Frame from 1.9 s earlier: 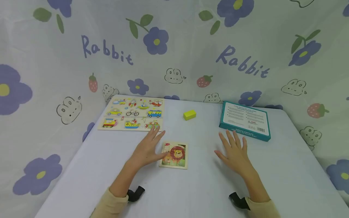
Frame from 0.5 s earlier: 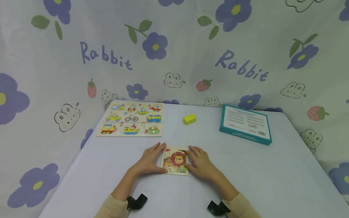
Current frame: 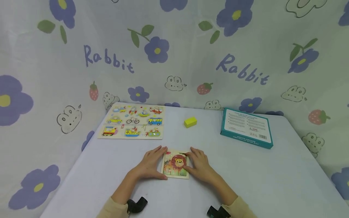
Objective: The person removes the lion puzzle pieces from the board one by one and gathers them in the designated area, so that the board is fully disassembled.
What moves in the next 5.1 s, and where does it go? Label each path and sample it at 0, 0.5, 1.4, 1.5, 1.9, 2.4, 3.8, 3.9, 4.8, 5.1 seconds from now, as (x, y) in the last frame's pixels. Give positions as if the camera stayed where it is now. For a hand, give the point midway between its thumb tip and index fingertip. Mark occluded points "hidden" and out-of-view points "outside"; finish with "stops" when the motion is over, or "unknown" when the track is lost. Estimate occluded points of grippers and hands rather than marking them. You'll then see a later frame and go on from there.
jigsaw corner piece with dark green leaves: (184, 156) (184, 155) (184, 155) (184, 155) (185, 154) (188, 151) (223, 154) stops
right hand: (181, 162) (182, 162) (183, 159) (183, 159) (184, 158) (187, 155) (225, 156) stops

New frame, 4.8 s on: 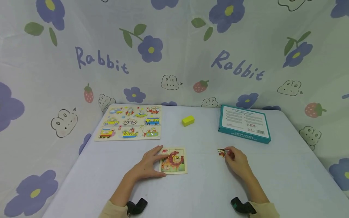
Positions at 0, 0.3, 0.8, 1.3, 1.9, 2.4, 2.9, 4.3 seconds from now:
right hand: (224, 154) (224, 154) (220, 152) (195, 151) (179, 153) (177, 158) stops

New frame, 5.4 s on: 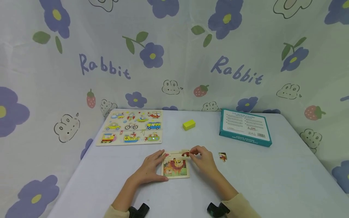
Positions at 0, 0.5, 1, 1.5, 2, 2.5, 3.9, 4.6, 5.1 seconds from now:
jigsaw edge piece with top of lion mane: (185, 154) (201, 154) (208, 155) stops
right hand: (187, 155) (203, 156) (210, 155) (214, 156) (214, 157) (214, 156) (198, 158) (173, 162) (168, 163)

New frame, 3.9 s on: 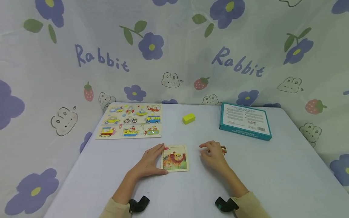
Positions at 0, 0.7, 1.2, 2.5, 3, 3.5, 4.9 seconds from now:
cream jigsaw corner piece with red logo: (167, 150) (167, 150) (167, 150) (169, 151) (168, 150) (170, 150) (199, 148)
left hand: (163, 161) (162, 160) (159, 155) stops
right hand: (198, 152) (173, 156) (168, 158) (166, 158) (166, 157) (167, 157) (200, 152)

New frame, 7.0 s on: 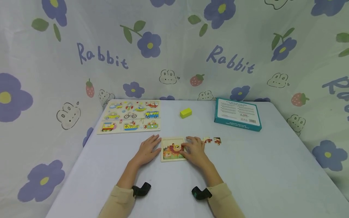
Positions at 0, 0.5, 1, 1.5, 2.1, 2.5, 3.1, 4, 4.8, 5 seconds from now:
jigsaw edge piece with lion face: (179, 148) (180, 148) (179, 148) (180, 147) (186, 144) (202, 142) (218, 146) (220, 148) stops
right hand: (177, 150) (177, 150) (178, 150) (178, 148) (186, 143) (204, 141) (219, 146) (216, 150) (219, 147) (220, 144)

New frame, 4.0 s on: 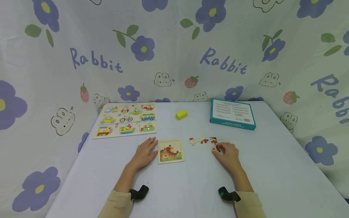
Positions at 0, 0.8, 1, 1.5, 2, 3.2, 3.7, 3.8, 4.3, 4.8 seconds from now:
right hand: (213, 150) (215, 146) (216, 144) (200, 140) (184, 140) (165, 152) stops

